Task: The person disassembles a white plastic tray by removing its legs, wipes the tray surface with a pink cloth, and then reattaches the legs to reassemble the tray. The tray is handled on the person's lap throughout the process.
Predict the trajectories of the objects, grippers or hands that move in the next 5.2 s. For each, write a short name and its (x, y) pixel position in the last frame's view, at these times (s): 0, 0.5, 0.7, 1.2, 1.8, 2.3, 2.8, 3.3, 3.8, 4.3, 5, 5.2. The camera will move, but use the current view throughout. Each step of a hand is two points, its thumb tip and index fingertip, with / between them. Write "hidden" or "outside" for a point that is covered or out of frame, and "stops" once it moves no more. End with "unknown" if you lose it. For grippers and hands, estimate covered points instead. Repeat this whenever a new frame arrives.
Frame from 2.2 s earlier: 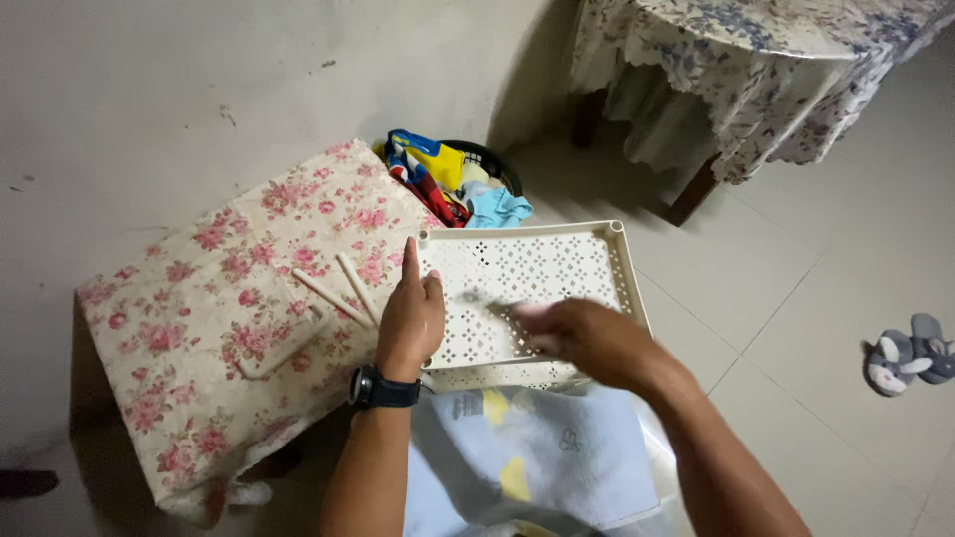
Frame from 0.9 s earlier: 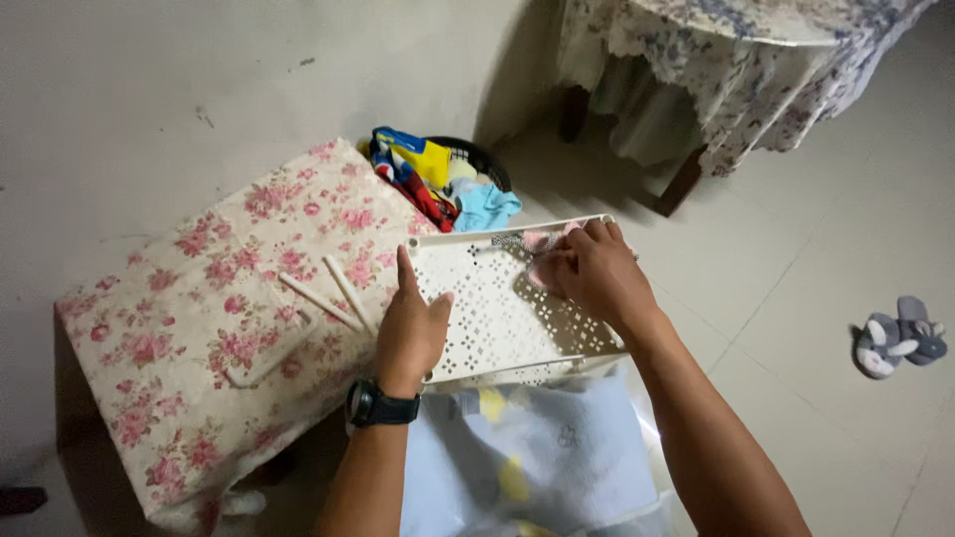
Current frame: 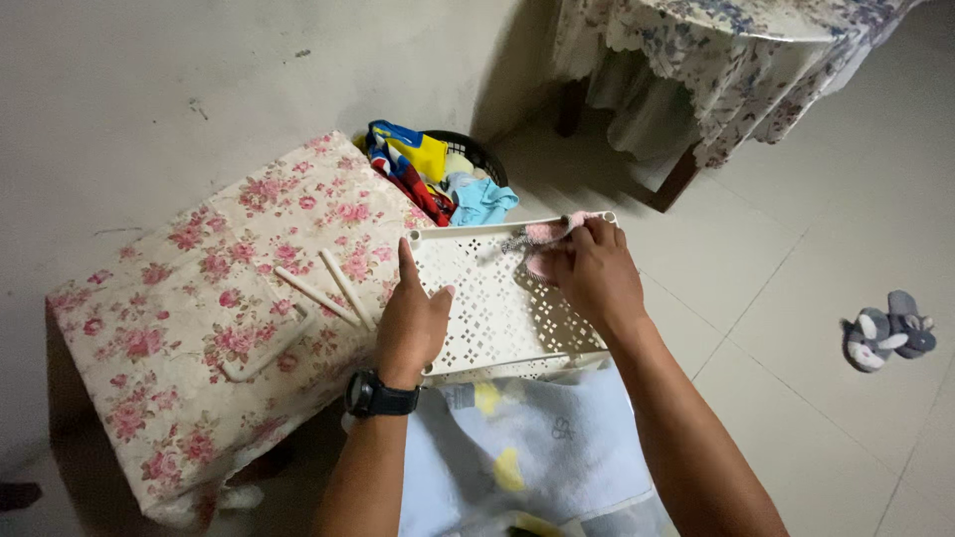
pink cloth with gray trim: (548, 245) (533, 252) (550, 249) (567, 248) (495, 277) (495, 260) (468, 341) (542, 255) (552, 251) (504, 251) (530, 232) (471, 241)
left hand: (449, 295)/(393, 243) (443, 291)/(398, 244) (437, 291)/(400, 238) (435, 288)/(404, 238) (428, 289)/(398, 241) (439, 279)/(401, 241) (439, 273)/(406, 236) (434, 290)/(400, 243) (429, 290)/(399, 239) (428, 291)/(396, 241) (428, 295)/(392, 244) (431, 298)/(394, 247)
right hand: (552, 254)/(572, 236) (534, 260)/(555, 241) (549, 262)/(586, 239) (552, 266)/(594, 242) (488, 299)/(500, 280) (504, 283)/(510, 287) (490, 358)/(471, 338) (523, 287)/(534, 261) (559, 262)/(564, 233) (508, 282)/(505, 260) (521, 255)/(529, 236) (462, 259)/(464, 239)

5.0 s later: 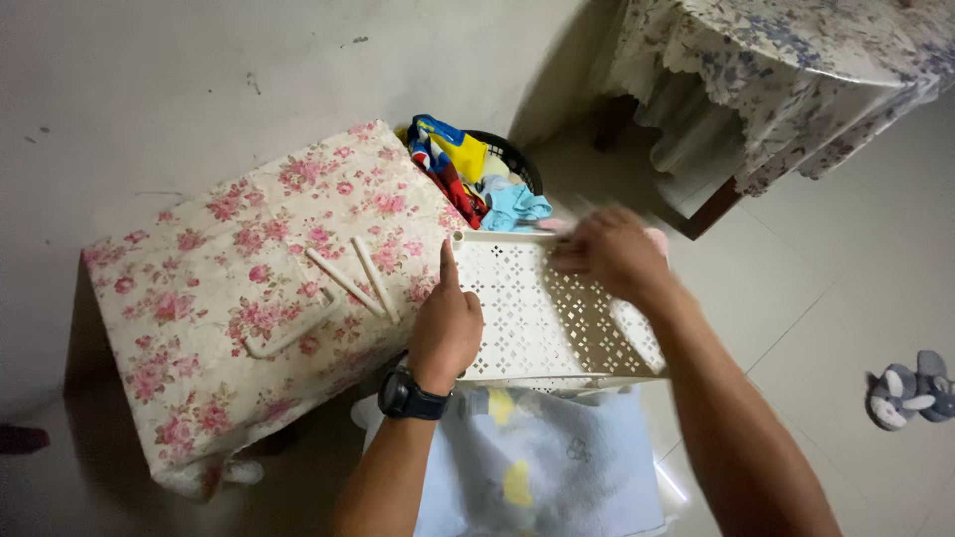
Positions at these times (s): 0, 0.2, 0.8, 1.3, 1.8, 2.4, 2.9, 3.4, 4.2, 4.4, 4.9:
white perforated plastic tray: (560, 304) (568, 304) (565, 304) (569, 307) (574, 308) stops
pink cloth with gray trim: (575, 239) (512, 241) (579, 237) (612, 232) (628, 233) (546, 248) (549, 255) (642, 255) (638, 259) (533, 324) (602, 283)
left hand: (466, 292)/(435, 237) (469, 296)/(437, 240) (462, 286)/(438, 232) (467, 288)/(444, 235) (472, 288)/(451, 235) (475, 291)/(449, 239) (476, 288)/(455, 236) (475, 292)/(457, 235) (476, 294)/(455, 236) (476, 297)/(454, 240) (477, 291)/(456, 233)
right hand: (562, 261)/(572, 242) (500, 259)/(504, 239) (567, 255)/(585, 229) (638, 243)/(641, 231) (619, 272)/(650, 244) (544, 267)/(543, 258) (559, 282)/(553, 251) (623, 270)/(654, 270) (624, 277)/(635, 275) (562, 326)/(553, 308) (604, 295)/(602, 279)

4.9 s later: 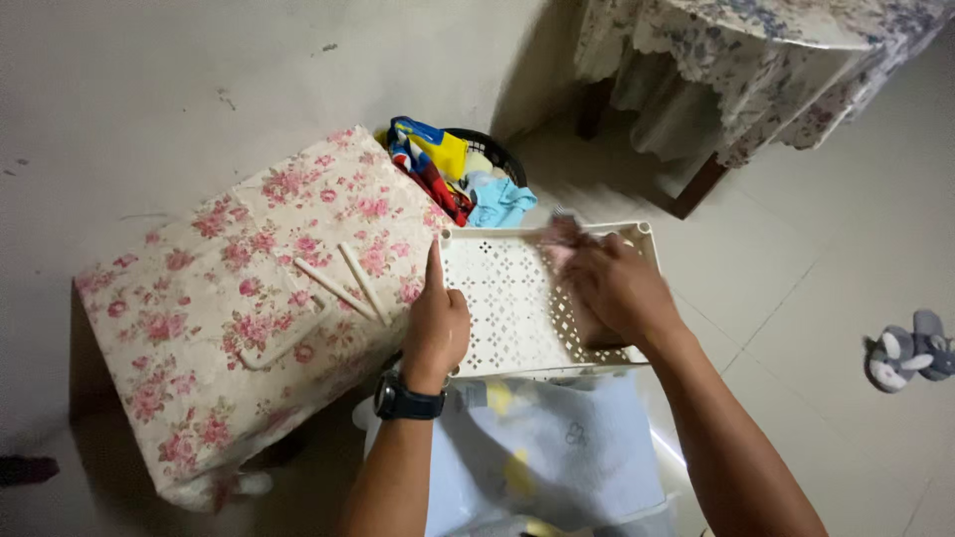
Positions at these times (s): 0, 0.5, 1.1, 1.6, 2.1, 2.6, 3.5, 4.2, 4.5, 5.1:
pink cloth with gray trim: (575, 268) (464, 238) (471, 317) (595, 267) (538, 257) (490, 283) (549, 339) (585, 255) (577, 253) (581, 246)
left hand: (453, 285)/(428, 229) (460, 274)/(431, 234) (462, 259)/(429, 231) (461, 279)/(428, 230) (469, 263)/(427, 237) (459, 258)/(430, 239) (451, 262)/(433, 240) (452, 281)/(438, 243) (443, 287)/(432, 248) (444, 284)/(428, 248)
right hand: (577, 280)/(575, 265) (467, 270)/(463, 241) (477, 350)/(469, 340) (618, 285)/(607, 266) (540, 261)/(531, 240) (470, 313)/(458, 299) (578, 343)/(559, 335) (595, 271)/(604, 247) (588, 263)/(604, 236) (592, 250)/(598, 242)

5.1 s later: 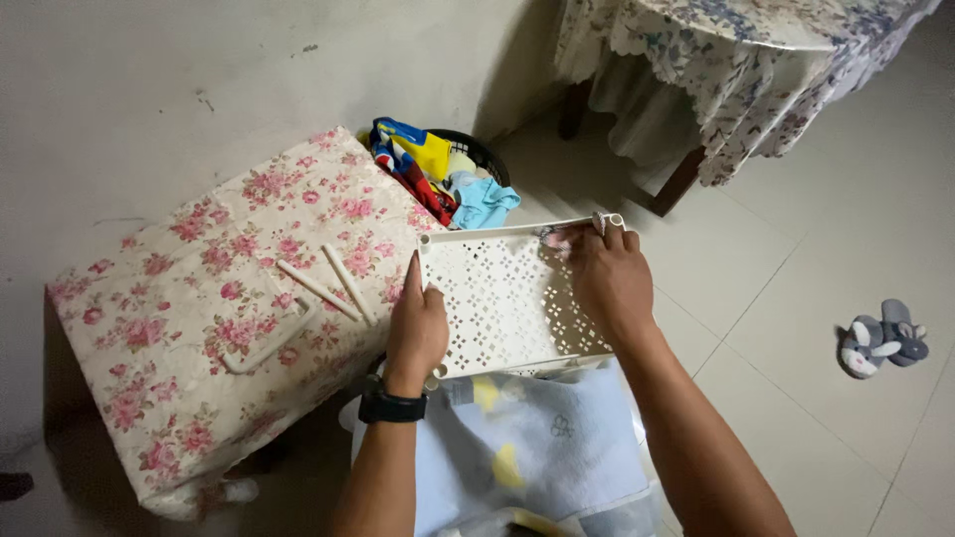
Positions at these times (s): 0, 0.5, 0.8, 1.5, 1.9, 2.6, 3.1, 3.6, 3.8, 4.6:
white perforated plastic tray: (531, 295) (538, 302) (535, 303) (536, 314) (536, 310) (541, 283) (518, 265) (528, 262) stops
pink cloth with gray trim: (564, 243) (534, 284) (595, 272) (601, 297) (585, 306) (578, 291) (514, 271) (515, 281) stops
left hand: (430, 284)/(413, 249) (431, 292)/(415, 250) (436, 293)/(419, 255) (441, 299)/(429, 257) (440, 294)/(425, 257) (466, 365)/(475, 348) (436, 340)/(444, 347) (425, 340)/(412, 297) (425, 334)/(413, 294) (468, 348)/(460, 310)
right hand: (575, 247)/(580, 240) (543, 298)/(534, 279) (611, 282)/(614, 250) (607, 278)/(614, 254) (580, 278)/(593, 262) (571, 248)/(589, 224) (508, 277)/(505, 267) (514, 328)/(499, 293) (513, 329)/(502, 300) (501, 339)/(501, 304)

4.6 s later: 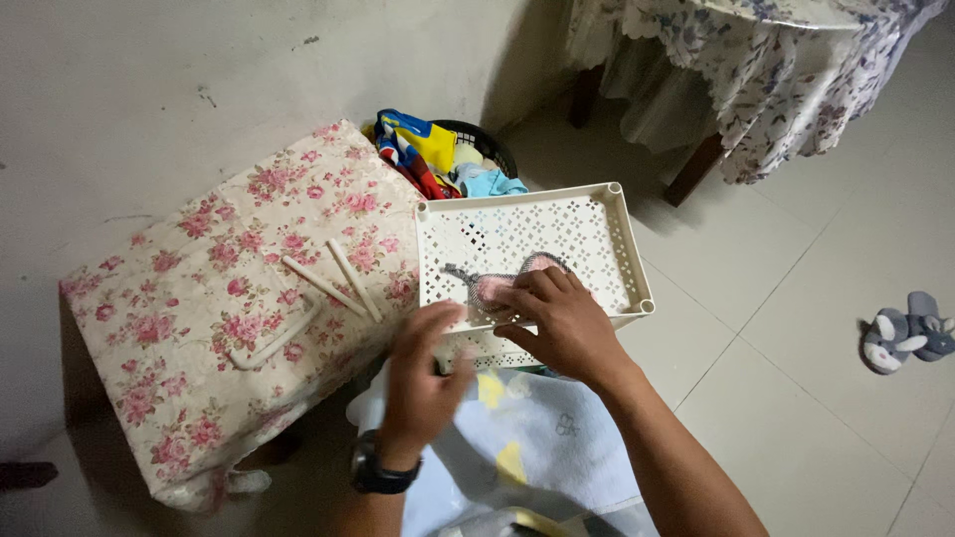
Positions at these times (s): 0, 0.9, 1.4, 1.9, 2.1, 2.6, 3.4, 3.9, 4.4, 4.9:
white perforated plastic tray: (530, 258) (510, 281) (519, 276) (545, 310) (545, 310) (545, 310) (545, 310) (545, 310) (511, 278) (480, 271)
pink cloth with gray trim: (515, 283) (536, 307) (458, 311) (461, 338) (413, 362) (298, 360) (301, 338) (308, 329) stops
left hand: (467, 345)/(457, 307) (538, 276)/(537, 239) (455, 284)/(447, 244) (447, 336)/(438, 299) (389, 367)/(373, 337) (270, 365)/(251, 340) (286, 348)/(263, 324) (503, 391)/(518, 336) (530, 343)/(542, 310) (588, 318)/(595, 292)
right hand: (502, 335)/(500, 299) (613, 321)/(636, 294) (603, 323)/(641, 302) (463, 362)/(465, 323) (410, 399)/(402, 347) (279, 379)/(273, 340) (302, 408)/(265, 371) (527, 343)/(518, 310) (647, 318)/(647, 299) (590, 321)/(584, 294)

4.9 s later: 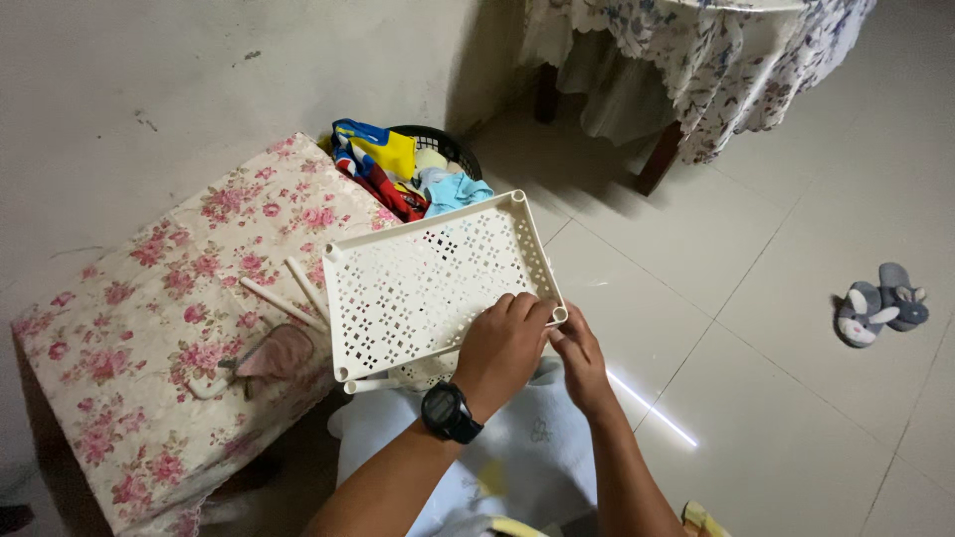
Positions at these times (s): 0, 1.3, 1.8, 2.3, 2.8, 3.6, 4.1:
white perforated plastic tray: (440, 286) (444, 294) (454, 298) (448, 325) (445, 341) (448, 348) (449, 337)
left hand: (545, 329)/(550, 303) (523, 351)/(542, 322) (554, 242)/(525, 202) (552, 243)/(525, 246) (545, 251)/(532, 257) (544, 252)/(535, 257) (548, 247)/(540, 246)
right hand: (554, 330)/(547, 302) (548, 319)/(542, 306) (551, 334)/(543, 321) (552, 391)/(544, 357) (542, 256)/(529, 252) (543, 247)/(524, 260) (539, 244)/(522, 253)

